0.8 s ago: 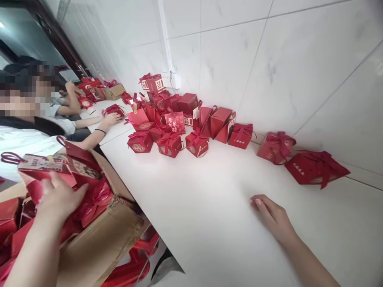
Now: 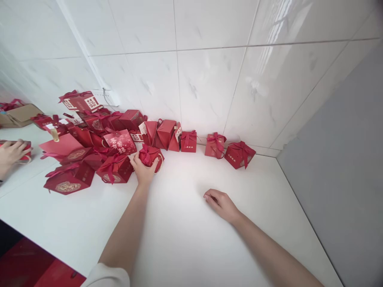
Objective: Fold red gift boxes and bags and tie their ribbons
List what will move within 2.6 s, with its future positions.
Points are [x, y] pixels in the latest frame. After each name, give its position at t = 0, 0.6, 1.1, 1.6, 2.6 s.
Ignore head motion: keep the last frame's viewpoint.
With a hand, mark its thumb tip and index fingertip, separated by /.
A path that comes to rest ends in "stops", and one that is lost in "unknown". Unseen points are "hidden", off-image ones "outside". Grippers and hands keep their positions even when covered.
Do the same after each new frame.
red gift box with ribbon bow and gold rope handles: [151, 158] [206, 165] [205, 172] [208, 179] [202, 189]
left hand: [158, 159]/[140, 150] [189, 173]/[186, 157] [193, 179]/[191, 166] [201, 190]/[197, 164] [190, 178]/[189, 183]
right hand: [207, 196]/[207, 202] [224, 179]/[224, 170] [226, 177]/[224, 170] [222, 179]/[220, 172] [224, 180]/[227, 173]

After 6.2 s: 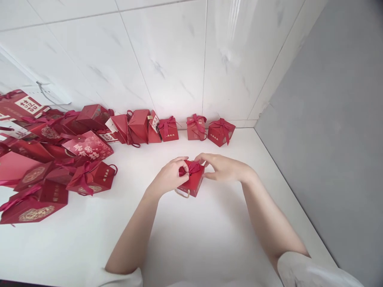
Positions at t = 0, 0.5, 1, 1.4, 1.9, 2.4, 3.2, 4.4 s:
red gift box with ribbon bow and gold rope handles: [191, 178] [188, 176] [187, 178] [190, 181] [190, 183] [190, 184] [190, 186] [194, 183]
left hand: [186, 175]/[187, 175] [181, 174]/[183, 171] [179, 179]/[179, 178] [182, 179]/[176, 185] [184, 182]/[176, 189] [182, 180]/[176, 193] [181, 182]/[175, 193] [186, 185]/[188, 178]
right hand: [203, 173]/[194, 167] [199, 172]/[195, 170] [197, 177]/[202, 174] [196, 181]/[202, 181] [193, 172]/[194, 178] [200, 190]/[193, 183] [200, 180]/[202, 185] [204, 183]/[200, 180]

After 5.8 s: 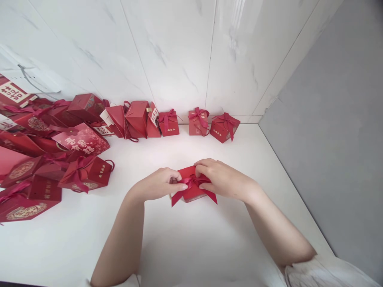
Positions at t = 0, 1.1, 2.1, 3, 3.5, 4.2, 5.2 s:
red gift box with ribbon bow and gold rope handles: [193, 184] [194, 183] [190, 184] [191, 188] [186, 186] [185, 181] [183, 180]
left hand: [189, 187]/[178, 193] [184, 184]/[173, 192] [177, 179]/[165, 188] [179, 179]/[164, 188] [176, 179]/[166, 190] [170, 180]/[159, 184] [170, 173]/[161, 182]
right hand: [205, 182]/[204, 184] [199, 167]/[212, 179] [198, 176]/[206, 183] [204, 182]/[211, 187] [205, 185]/[204, 190] [184, 224]/[175, 208] [186, 197]/[173, 193]

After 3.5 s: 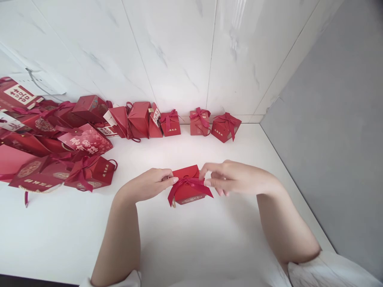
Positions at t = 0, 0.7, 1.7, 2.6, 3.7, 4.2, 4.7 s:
red gift box with ribbon bow and gold rope handles: [188, 185] [186, 180] [185, 179] [181, 188] [191, 199] [197, 198] [196, 197]
left hand: [178, 178]/[168, 188] [172, 178]/[161, 183] [172, 171]/[163, 180] [178, 182]/[162, 183] [189, 196]/[170, 196] [196, 193]/[173, 191] [196, 192]/[176, 195]
right hand: [206, 183]/[205, 188] [186, 221]/[177, 206] [188, 195]/[175, 192] [196, 200]/[184, 200] [196, 200]/[209, 199] [194, 178]/[203, 179] [193, 178]/[193, 177]

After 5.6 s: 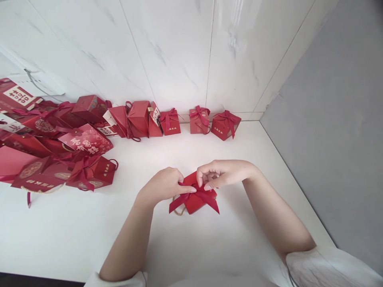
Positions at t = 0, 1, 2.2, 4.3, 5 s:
red gift box with ribbon bow and gold rope handles: [197, 193] [197, 194] [197, 190] [193, 157] [198, 152]
left hand: [196, 190]/[174, 191] [196, 190]/[174, 188] [195, 207]/[191, 166] [181, 157]/[184, 151] [202, 170]/[187, 147]
right hand: [205, 191]/[202, 189] [202, 192]/[197, 188] [204, 173]/[195, 169] [202, 157]/[200, 148] [206, 158]/[213, 144]

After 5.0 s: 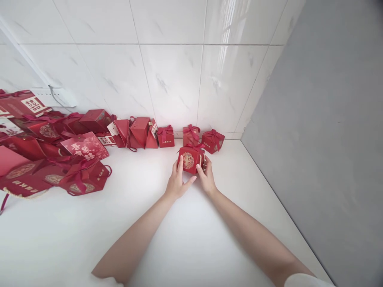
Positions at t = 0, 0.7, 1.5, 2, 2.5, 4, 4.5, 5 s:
red gift box with ribbon bow and gold rope handles: [191, 160] [187, 164] [189, 160] [188, 160] [186, 160] [182, 161] [188, 169] [200, 161]
left hand: [194, 176]/[181, 156] [179, 164]/[176, 157] [181, 164]/[181, 153] [180, 164]/[181, 155] [183, 164]/[178, 155] [169, 160]/[182, 162] [168, 159]/[186, 163] [176, 159]/[188, 164]
right hand: [197, 165]/[204, 155] [200, 161]/[199, 164] [199, 164]/[196, 155] [198, 164]/[196, 157] [191, 173]/[197, 157] [204, 161]/[194, 162] [200, 164]/[189, 162] [208, 158]/[197, 163]

